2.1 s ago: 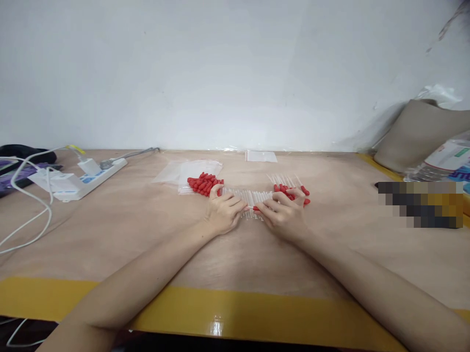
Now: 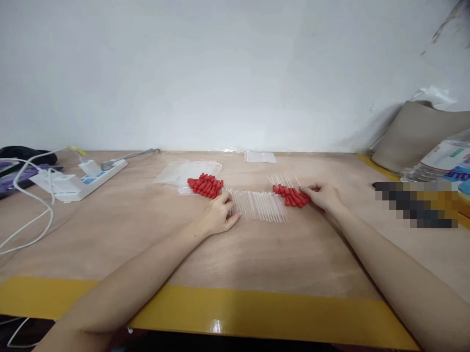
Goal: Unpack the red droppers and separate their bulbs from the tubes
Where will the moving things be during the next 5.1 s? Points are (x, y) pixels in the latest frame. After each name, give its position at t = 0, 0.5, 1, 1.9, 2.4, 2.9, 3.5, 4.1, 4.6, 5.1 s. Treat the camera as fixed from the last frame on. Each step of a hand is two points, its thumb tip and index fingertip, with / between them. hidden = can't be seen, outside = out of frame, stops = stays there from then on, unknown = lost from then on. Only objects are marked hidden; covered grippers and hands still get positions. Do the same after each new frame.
red rubber dropper bulb: hidden (306, 185) (256, 204) (252, 208) (255, 208) (257, 210) (260, 207) (256, 208) (304, 181) (304, 191)
clear dropper tube: hidden (300, 175) (244, 199) (244, 206) (243, 207) (246, 208) (248, 203) (248, 206) (226, 185) (231, 194)
left hand: (240, 214)/(235, 211) (238, 219)/(241, 200) (241, 203)/(249, 198) (243, 205)/(245, 207) (244, 204)/(246, 206) (245, 208)/(246, 210) (247, 205)/(247, 207) (246, 205)/(245, 211) (222, 191)/(230, 188) (228, 198)/(234, 198)
right hand: (301, 188)/(305, 192) (305, 181)/(305, 188) (261, 203)/(263, 206) (255, 209)/(256, 211) (253, 212)/(253, 214) (253, 211)/(261, 219) (254, 209)/(259, 218) (265, 207)/(257, 210) (301, 182)/(298, 177) (304, 192)/(310, 193)

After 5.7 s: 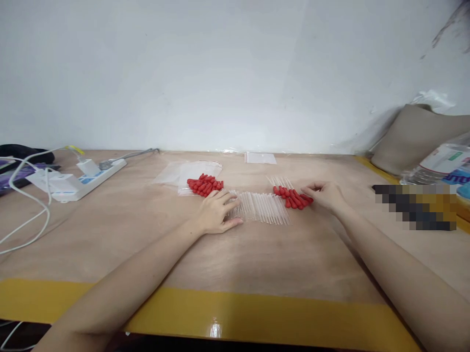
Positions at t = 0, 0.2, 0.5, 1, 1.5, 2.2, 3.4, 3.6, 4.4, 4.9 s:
red rubber dropper bulb: hidden hidden (297, 190) (275, 192) (254, 215) (254, 208) (302, 190) (303, 197) hidden hidden
clear dropper tube: hidden hidden (288, 184) (253, 186) (244, 211) (246, 207) (227, 197) hidden hidden hidden
left hand: (242, 222)/(243, 204) (238, 219)/(243, 204) (237, 217)/(242, 204) (234, 203)/(238, 186) (241, 211)/(247, 212) (244, 206)/(241, 212) (228, 200)/(230, 201) (235, 207)/(234, 201) (218, 194)/(225, 188) (230, 200)/(234, 186)
right hand: (302, 190)/(303, 193) (293, 190)/(300, 194) (292, 188)/(299, 193) (268, 192)/(266, 188) (251, 218)/(262, 228) (261, 206)/(253, 210) (300, 191)/(305, 192) (298, 194)/(303, 195) unknown

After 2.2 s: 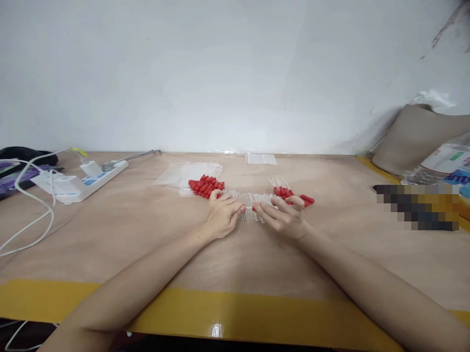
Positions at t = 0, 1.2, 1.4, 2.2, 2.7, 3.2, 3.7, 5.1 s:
red rubber dropper bulb: (255, 208) (302, 191) (304, 197) hidden hidden hidden hidden hidden
clear dropper tube: (247, 207) (228, 197) hidden hidden hidden hidden hidden hidden
red rubber dropper bulb: hidden hidden hidden hidden (273, 193) (257, 213) (253, 207) (256, 205)
clear dropper tube: hidden hidden hidden hidden (251, 187) (246, 209) (246, 206) (248, 205)
left hand: (245, 206)/(242, 212) (229, 201)/(231, 201) (236, 207)/(235, 202) (219, 195)/(226, 189) (231, 200)/(234, 187) (243, 210)/(250, 210) (243, 205)/(244, 209) (242, 202)/(242, 210)
right hand: (261, 206)/(254, 210) (301, 191)/(306, 192) (298, 194)/(303, 195) unknown

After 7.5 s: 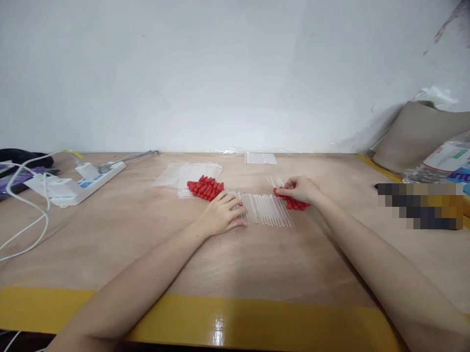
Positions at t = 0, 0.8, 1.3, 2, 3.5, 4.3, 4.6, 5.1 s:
red rubber dropper bulb: (283, 190) (285, 176) (253, 203) (257, 206) (252, 205) (307, 175) (307, 180) (297, 192)
clear dropper tube: (277, 182) (272, 173) (239, 201) (245, 205) (244, 204) (236, 189) (238, 194) (240, 202)
left hand: (247, 224)/(247, 211) (242, 210)/(246, 199) (242, 202)/(247, 200) (246, 207)/(246, 205) (242, 202)/(239, 206) (230, 197)/(239, 188) (234, 201)/(239, 202) (240, 212)/(246, 210)
right hand: (277, 191)/(285, 195) (285, 178)/(285, 181) (260, 206)/(257, 202) (251, 207)/(252, 210) (253, 203)/(258, 208) (302, 177)/(309, 178) (306, 186)/(310, 183) (297, 193)/(301, 194)

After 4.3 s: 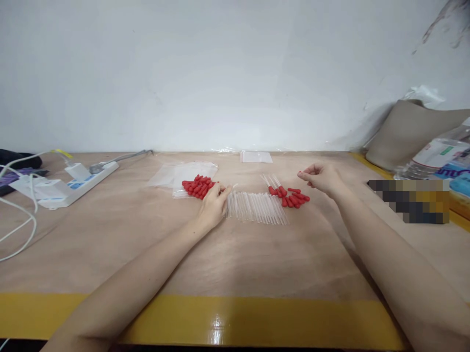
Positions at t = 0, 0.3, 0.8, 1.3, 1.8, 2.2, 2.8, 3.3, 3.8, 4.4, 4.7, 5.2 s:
red rubber dropper bulb: (301, 173) (301, 178) (291, 190) hidden hidden hidden hidden hidden hidden hidden hidden hidden
clear dropper tube: (231, 188) (233, 194) (235, 201) hidden hidden hidden hidden hidden hidden hidden hidden hidden
red rubber dropper bulb: hidden hidden hidden hidden (283, 188) (263, 190) (252, 206) (251, 207) (253, 203) (250, 208) (250, 205) (287, 172)
clear dropper tube: hidden hidden hidden hidden (276, 179) (250, 177) (241, 203) (241, 205) (243, 203) (243, 205) (243, 203) (228, 194)
left hand: (225, 196)/(234, 187) (229, 200)/(234, 201) (236, 211)/(241, 209) (244, 216)/(242, 211) (241, 212)/(240, 198) (233, 196)/(236, 185) (240, 203)/(243, 200) (241, 204)/(237, 207) (242, 203)/(242, 203) (240, 204)/(241, 207) (240, 201)/(239, 210) (227, 192)/(228, 201)
right hand: (297, 176)/(303, 176) (301, 184)/(304, 181) (291, 191)/(296, 192) (277, 188)/(286, 195) (279, 188)/(284, 196) (262, 188)/(267, 197) (249, 209)/(249, 211) (247, 207)/(251, 210) (252, 204)/(251, 205) (249, 209)/(253, 213) (258, 205)/(248, 210) (280, 175)/(279, 174)

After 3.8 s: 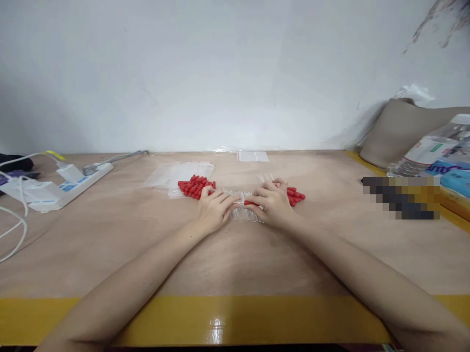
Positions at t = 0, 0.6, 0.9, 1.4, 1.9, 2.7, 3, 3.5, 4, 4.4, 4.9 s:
red rubber dropper bulb: (249, 202) (246, 207) (246, 204) (283, 171) (293, 177) hidden hidden hidden hidden hidden hidden
clear dropper tube: (239, 202) (239, 205) (239, 203) (224, 194) (240, 191) hidden hidden hidden hidden hidden hidden
red rubber dropper bulb: hidden hidden hidden hidden (276, 188) (272, 185) (271, 184) (271, 178) (262, 205) (257, 204) (260, 199)
clear dropper tube: hidden hidden hidden hidden (271, 178) (271, 178) (267, 177) (261, 167) (251, 201) (249, 201) (250, 197)
left hand: (238, 203)/(238, 203) (236, 204)/(237, 207) (236, 201)/(236, 210) (223, 192)/(224, 201) (235, 198)/(240, 199) (251, 217)/(243, 204) (247, 223)/(250, 201) (241, 209)/(243, 194) (248, 204)/(253, 201) (248, 200)/(248, 203) (248, 199)/(249, 197)
right hand: (247, 204)/(247, 205) (245, 208)/(249, 212) (254, 204)/(244, 210) (276, 174)/(274, 173) (293, 178)/(298, 179) (275, 181)/(281, 186) (262, 186)/(272, 191) (267, 179)/(271, 188) (257, 205)/(255, 200) (255, 203)/(260, 208) (259, 199)/(258, 201)

